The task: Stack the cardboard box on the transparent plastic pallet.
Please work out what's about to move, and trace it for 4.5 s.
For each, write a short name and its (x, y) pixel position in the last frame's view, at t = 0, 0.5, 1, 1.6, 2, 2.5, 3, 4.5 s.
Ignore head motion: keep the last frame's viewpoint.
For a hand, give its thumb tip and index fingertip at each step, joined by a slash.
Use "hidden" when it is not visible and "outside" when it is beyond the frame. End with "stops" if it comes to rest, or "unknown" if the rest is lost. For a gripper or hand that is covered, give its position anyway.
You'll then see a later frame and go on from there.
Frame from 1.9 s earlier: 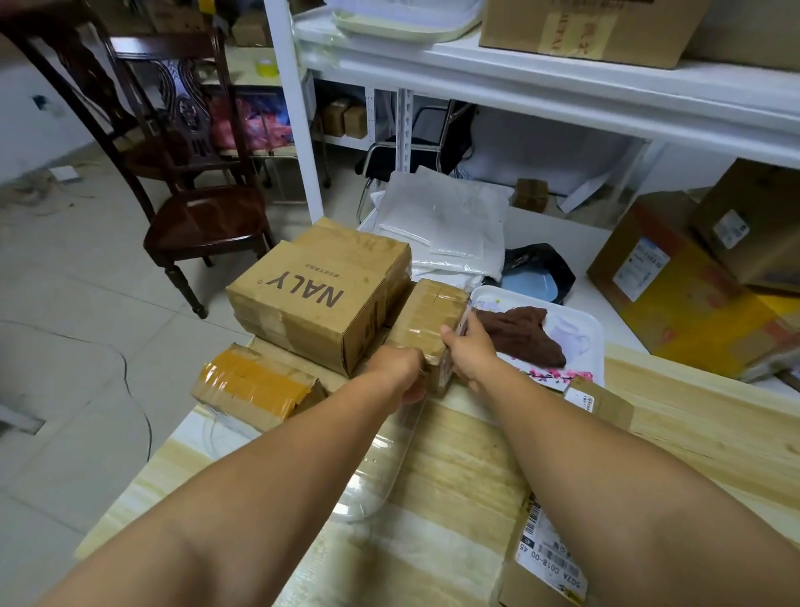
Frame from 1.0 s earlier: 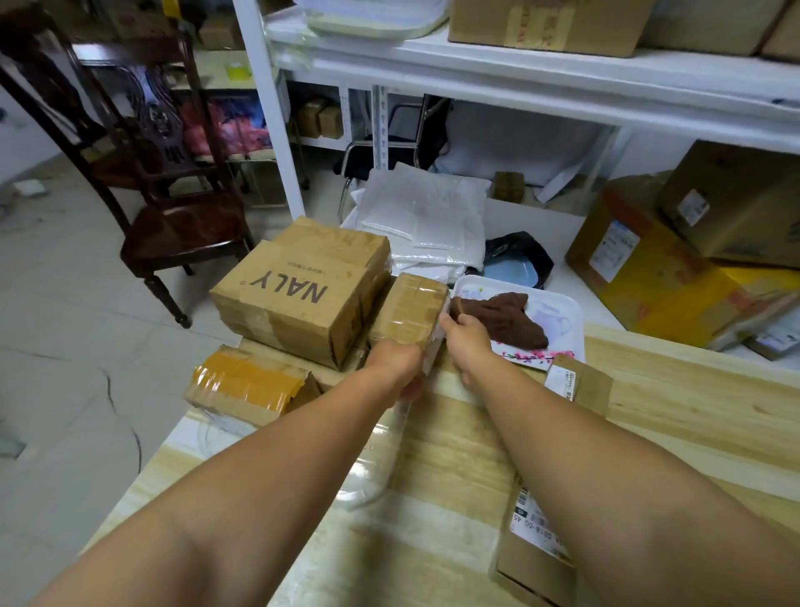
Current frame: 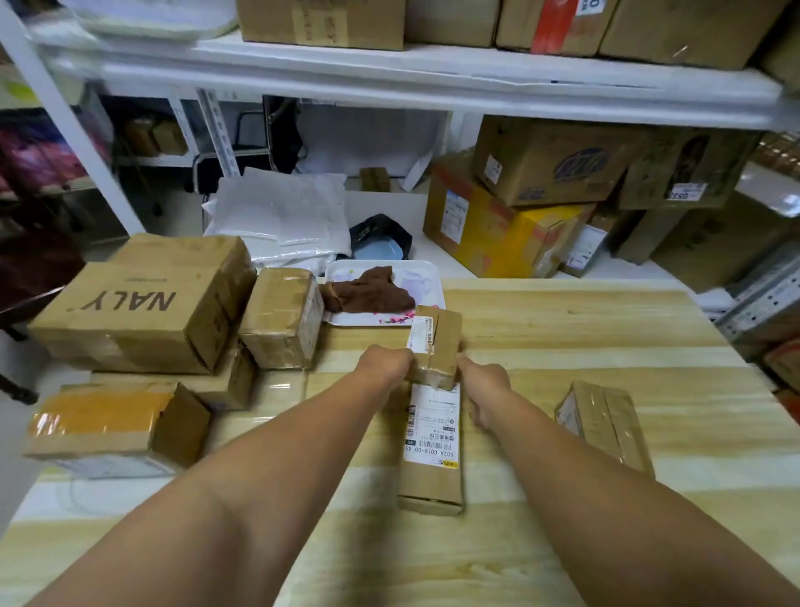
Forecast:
small cardboard box with white label: (434, 345) (436, 340) (392, 314) (282, 280) (274, 280) (267, 282) stops
small plain taped cardboard box: (605, 429) (605, 429) (605, 429) (605, 429) (605, 429) (605, 429) (605, 429) (490, 344)
left hand: (410, 355)/(402, 365) (420, 358)/(418, 365) (374, 340)/(377, 343) (247, 305)/(254, 302) (251, 302)/(252, 293) (268, 320)/(245, 303) (394, 361)/(369, 336) (475, 361)/(477, 345)
right hand: (454, 353)/(459, 378) (444, 350)/(443, 365) (404, 323)/(398, 336) (288, 288)/(303, 291) (282, 278)/(292, 300) (335, 292)/(334, 318) (452, 331)/(447, 358) (476, 350)/(487, 343)

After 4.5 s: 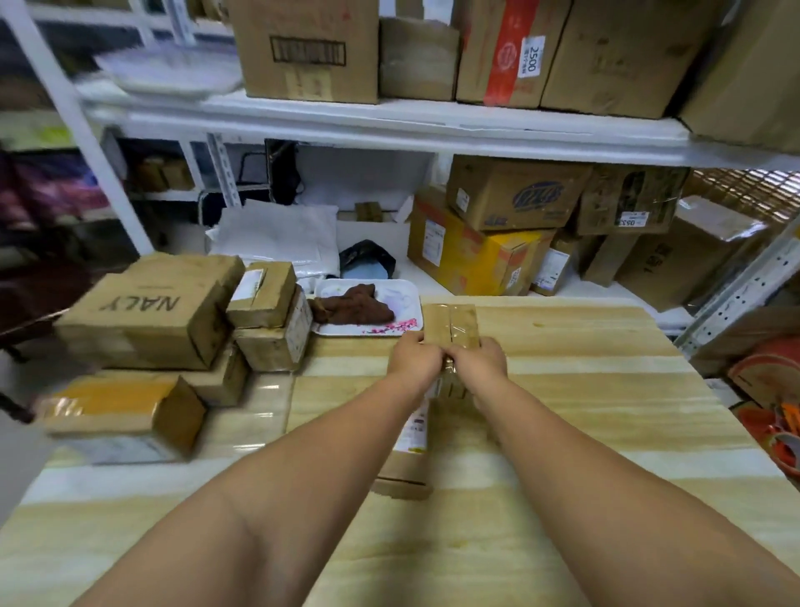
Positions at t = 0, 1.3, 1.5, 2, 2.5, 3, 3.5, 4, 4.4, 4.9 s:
small plain taped cardboard box: (451, 340) (246, 393) (247, 393) (252, 404) (243, 395) (273, 393) (279, 393) (243, 397) (242, 413) (242, 413)
long cardboard box with shipping label: (410, 438) (410, 438) (410, 438) (410, 438) (410, 438) (396, 412) (403, 414) (392, 415) (393, 414) (387, 379)
left hand: (438, 354)/(442, 343) (279, 381)/(266, 387) (279, 376)/(248, 388) (235, 384)/(239, 399) (244, 384)/(215, 381) (366, 399)/(351, 383) (361, 400)/(340, 388) (340, 404)/(315, 392) (376, 420)/(368, 416) (384, 384)/(382, 382)
right hand: (440, 345)/(451, 342) (288, 375)/(275, 386) (287, 374)/(274, 381) (278, 406)/(291, 398) (292, 392)/(305, 387) (407, 409)/(424, 406) (406, 413)/(429, 406) (396, 414)/(425, 411) (403, 419)/(407, 425) (393, 385)/(399, 385)

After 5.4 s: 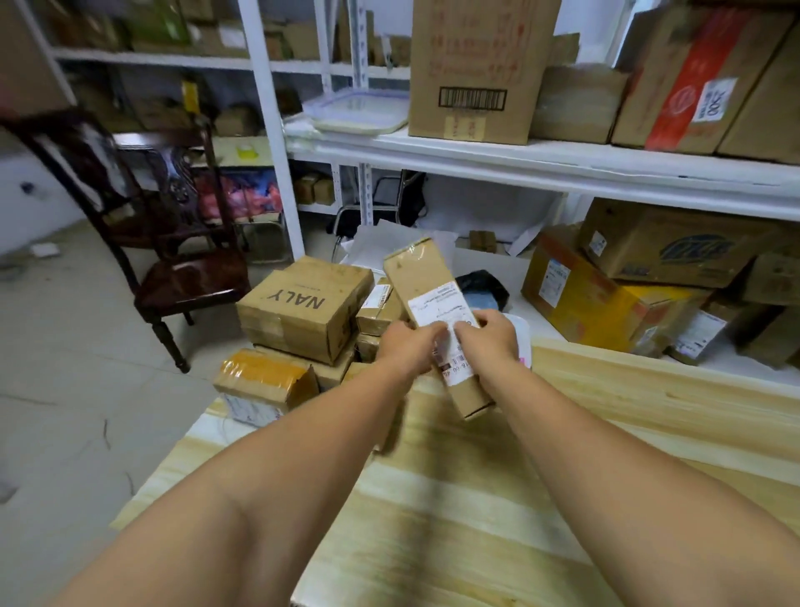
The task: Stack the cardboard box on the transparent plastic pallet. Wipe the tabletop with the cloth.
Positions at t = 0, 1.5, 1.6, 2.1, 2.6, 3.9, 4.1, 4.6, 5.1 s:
long cardboard box with shipping label: (440, 325) (315, 364) (315, 363) (309, 364) stops
brown cloth: (464, 334) (464, 334) (464, 334) (464, 334) (464, 334) (469, 328) (467, 328) (484, 321) (585, 389)
left hand: (442, 327)/(434, 332) (286, 356)/(294, 381) (285, 353)/(293, 381) (321, 327)/(327, 357) (423, 315)/(422, 331) (461, 344)/(457, 332) (462, 340)/(456, 324) (467, 322)/(469, 315) (578, 398)/(568, 382)
right hand: (458, 324)/(460, 315) (346, 356)/(378, 341) (345, 359)/(378, 342) (356, 341)/(376, 325) (432, 311)/(436, 307) (486, 346)/(493, 339) (481, 341)/(488, 329) (496, 330)/(499, 323) (589, 395)/(599, 378)

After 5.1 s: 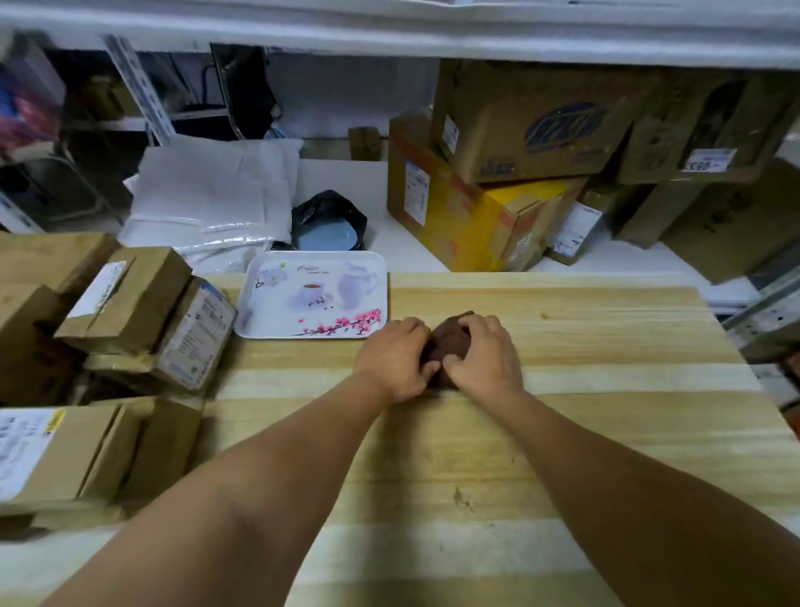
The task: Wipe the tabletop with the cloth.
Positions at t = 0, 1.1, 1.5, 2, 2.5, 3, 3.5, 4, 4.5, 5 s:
brown cloth: (444, 344) (425, 398) (496, 333) (497, 354) (438, 395) (342, 411) (318, 359) (315, 418) (308, 459) (463, 424)
left hand: (434, 362)/(424, 339) (420, 452)/(437, 412) (510, 348)/(523, 320) (512, 374)/(530, 357) (429, 433)/(446, 409) (307, 461)/(332, 420) (284, 401)/(302, 379) (263, 486)/(291, 445) (279, 532)/(304, 489) (482, 479)/(499, 443)
right hand: (447, 356)/(460, 325) (463, 438)/(464, 421) (539, 359)/(533, 345) (543, 389)/(540, 375) (459, 449)/(458, 423) (350, 462)/(342, 435) (328, 398)/(313, 373) (317, 476)/(301, 450) (352, 516)/(323, 501) (547, 486)/(515, 462)

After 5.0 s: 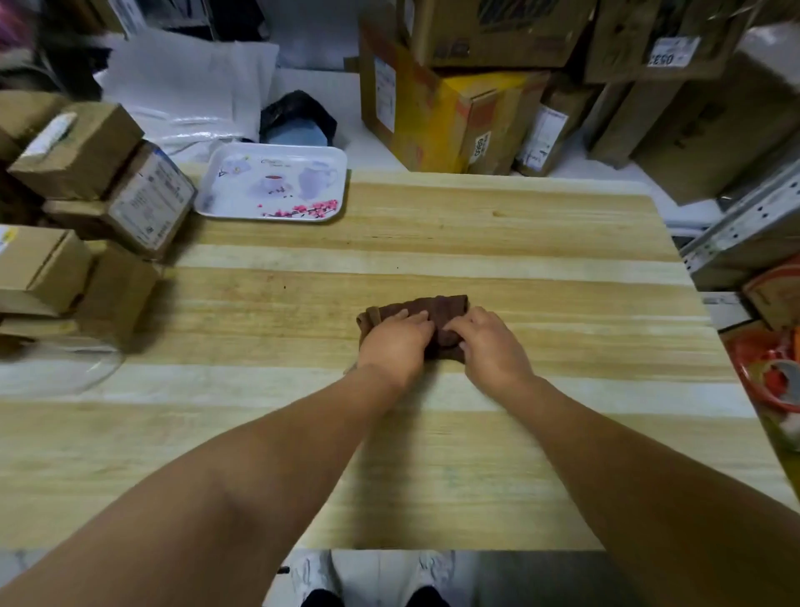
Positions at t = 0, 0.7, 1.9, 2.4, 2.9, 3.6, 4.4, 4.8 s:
brown cloth: (419, 324) (438, 297) (500, 302) (539, 300) (536, 331) (374, 368) (469, 387) (300, 383)
left hand: (410, 338)/(431, 313) (413, 306)/(425, 294) (481, 319)/(497, 311) (538, 314)/(550, 311) (524, 346)/(535, 344) (352, 394)/(373, 384) (452, 405)/(468, 400) (288, 410)/(304, 397)
right hand: (470, 349)/(444, 330) (452, 296)/(445, 280) (513, 329)/(499, 300) (577, 326)/(556, 307) (563, 365)/(546, 341) (395, 404)/(386, 370) (498, 429)/(487, 397) (326, 414)/(321, 381)

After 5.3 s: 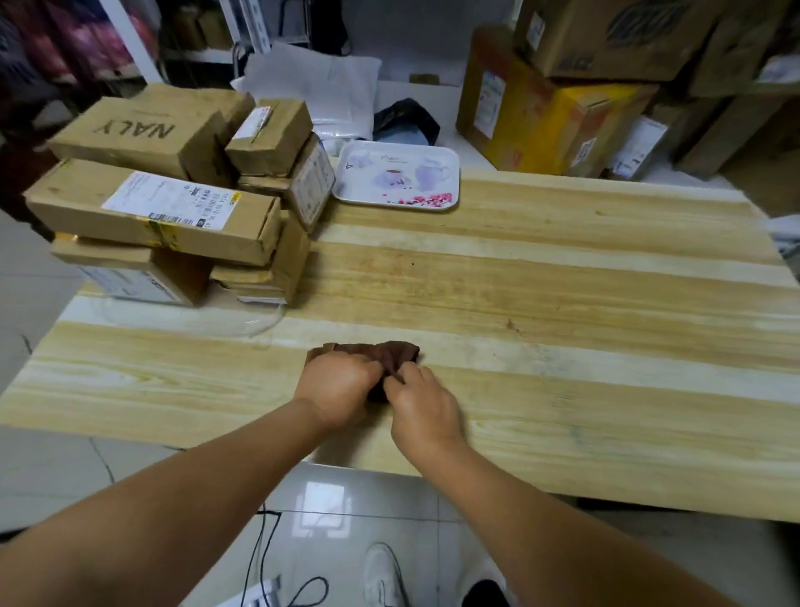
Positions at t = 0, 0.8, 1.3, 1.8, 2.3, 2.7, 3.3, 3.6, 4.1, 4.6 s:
brown cloth: (371, 364) (357, 361) (363, 279) (363, 249) (327, 306) (335, 301) (363, 237) (435, 232) (468, 265) (476, 280)
left hand: (359, 398)/(366, 388) (345, 388)/(347, 387) (345, 309)/(352, 296) (365, 266)/(366, 250) (327, 356)/(333, 340) (329, 368)/(336, 333) (376, 265)/(372, 263) (444, 246)/(446, 225) (457, 285)/(467, 275) (467, 299)/(490, 266)
right hand: (409, 411)/(396, 390) (386, 420)/(369, 394) (380, 286)/(365, 268) (384, 271)/(376, 256) (352, 330)/(344, 318) (360, 321)/(349, 311) (386, 244)/(377, 243) (474, 263)/(459, 247) (492, 293)/(480, 276) (512, 323)/(497, 301)

